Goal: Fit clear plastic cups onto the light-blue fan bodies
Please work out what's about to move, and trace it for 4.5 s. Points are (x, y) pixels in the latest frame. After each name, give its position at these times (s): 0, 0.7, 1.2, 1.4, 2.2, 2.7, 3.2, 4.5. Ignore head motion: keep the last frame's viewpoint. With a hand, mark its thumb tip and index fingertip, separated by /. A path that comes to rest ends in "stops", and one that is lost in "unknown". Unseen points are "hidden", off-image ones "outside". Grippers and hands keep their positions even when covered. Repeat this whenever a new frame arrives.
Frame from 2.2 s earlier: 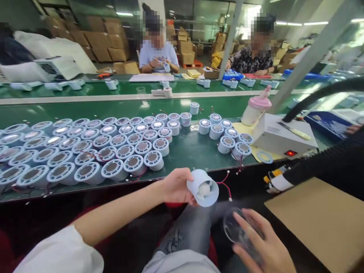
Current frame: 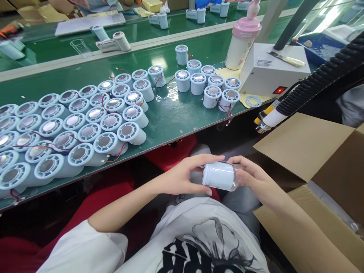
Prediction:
clear plastic cup: (227, 177) (252, 146) (244, 143) (247, 154) (255, 175) (257, 177) (255, 181) (243, 185)
light-blue fan body: (218, 176) (250, 141) (242, 138) (243, 149) (239, 166) (239, 170) (237, 172) (236, 183)
left hand: (214, 198)/(226, 158) (258, 140)/(256, 133) (241, 142)/(239, 127) (237, 158)/(239, 138) (231, 178)/(245, 170) (227, 186)/(234, 187) (228, 188)/(234, 187) (221, 204)/(246, 168)
right hand: (234, 169)/(227, 167) (260, 141)/(247, 144) (257, 135)/(242, 141) (261, 145)/(247, 149) (269, 158)/(249, 167) (273, 159)/(252, 167) (271, 167)/(254, 169) (253, 178)/(245, 177)

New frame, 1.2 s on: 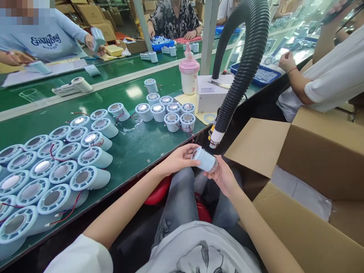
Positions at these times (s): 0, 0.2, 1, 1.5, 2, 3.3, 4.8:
clear plastic cup: (209, 163) (210, 175) (216, 198) (216, 201) (216, 204) (205, 213) hidden
light-blue fan body: (204, 160) (204, 172) (198, 194) (199, 198) (197, 201) (199, 213) outside
left hand: (202, 164)/(202, 149) (199, 183)/(201, 160) (190, 211)/(200, 198) (190, 219)/(194, 219) (190, 222)/(193, 221) (189, 241)/(201, 196) outside
right hand: (216, 154)/(209, 160) (218, 165)/(213, 168) (220, 179)/(213, 189) (221, 181)/(215, 189) (223, 188)/(216, 191) (210, 203)/(209, 202) unknown

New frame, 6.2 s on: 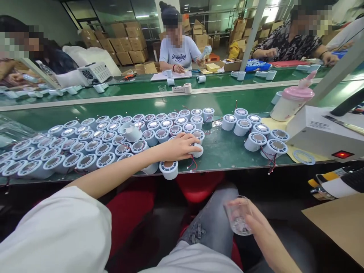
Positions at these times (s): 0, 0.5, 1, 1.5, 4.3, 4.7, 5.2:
clear plastic cup: (239, 217) (161, 178) (207, 195) (243, 204) hidden (259, 204) (251, 196)
light-blue fan body: (196, 149) (195, 147) (192, 161) (217, 204) (137, 137) stops
light-blue fan body: (193, 139) (193, 139) (193, 139) (193, 139) (193, 139) (198, 136) (227, 205)
left hand: (192, 154)/(198, 152) (188, 152)/(197, 151) (195, 143)/(198, 161) (231, 207)/(233, 205) (125, 143)/(122, 146) (202, 146)/(206, 133) (236, 199)/(237, 201)
right hand: (241, 212)/(228, 206) (158, 171)/(154, 168) (204, 205)/(198, 184) (240, 214)/(233, 208) unknown

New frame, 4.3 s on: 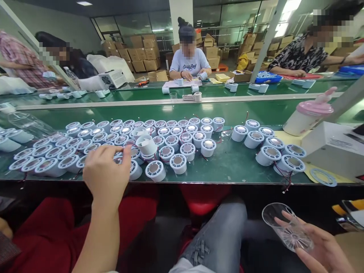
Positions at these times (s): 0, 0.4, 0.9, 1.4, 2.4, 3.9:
clear plastic cup: hidden (276, 225) (268, 216) (271, 233) (277, 243) (278, 248)
light-blue fan body: (208, 147) (209, 145) (239, 222) (253, 222) (268, 236) (269, 240)
left hand: (139, 147)/(136, 151) (212, 155)/(217, 142) (251, 218)/(251, 219) (262, 251)/(263, 214) (264, 264)/(277, 218) (265, 267)/(275, 224)

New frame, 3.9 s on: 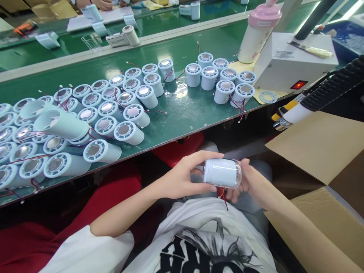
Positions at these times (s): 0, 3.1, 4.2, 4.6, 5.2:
clear plastic cup: (228, 174) (241, 164) (230, 158) (235, 163) (237, 166)
light-blue fan body: (220, 172) (183, 36) stops
light-blue fan body: (136, 115) (187, 139) (221, 158) (225, 164) (227, 166)
left hand: (218, 193)/(224, 157) (182, 120)/(187, 126) (227, 169)/(224, 142) (228, 184)/(233, 145) (229, 187)/(237, 147)
right hand: (238, 162)/(222, 174) (242, 172)/(234, 156) (232, 172)/(229, 156) (240, 175)/(236, 156) (244, 161)/(236, 156)

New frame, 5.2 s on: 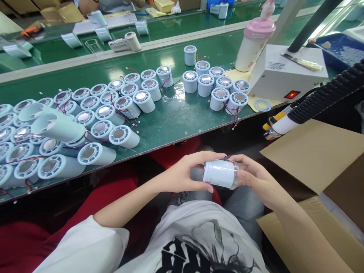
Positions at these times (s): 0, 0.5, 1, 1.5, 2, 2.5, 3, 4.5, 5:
clear plastic cup: (226, 174) (228, 176) (227, 173) (228, 179) (232, 191) (233, 190) (266, 184) (307, 229) hidden
light-blue fan body: (219, 174) (221, 175) (220, 172) (223, 176) (225, 186) (228, 186) (227, 177) hidden (222, 166)
left hand: (217, 196)/(227, 156) (217, 198)/(228, 160) (218, 192)/(227, 158) (216, 202)/(228, 155) (210, 205)/(232, 166) (215, 209)/(233, 167) (216, 188)/(227, 167) unknown
right hand: (233, 170)/(227, 164) (234, 158)/(224, 171) (242, 161)/(219, 173) (228, 194)/(230, 166) (239, 192)/(240, 182) (236, 206)/(248, 175) (278, 198)/(290, 177) unknown

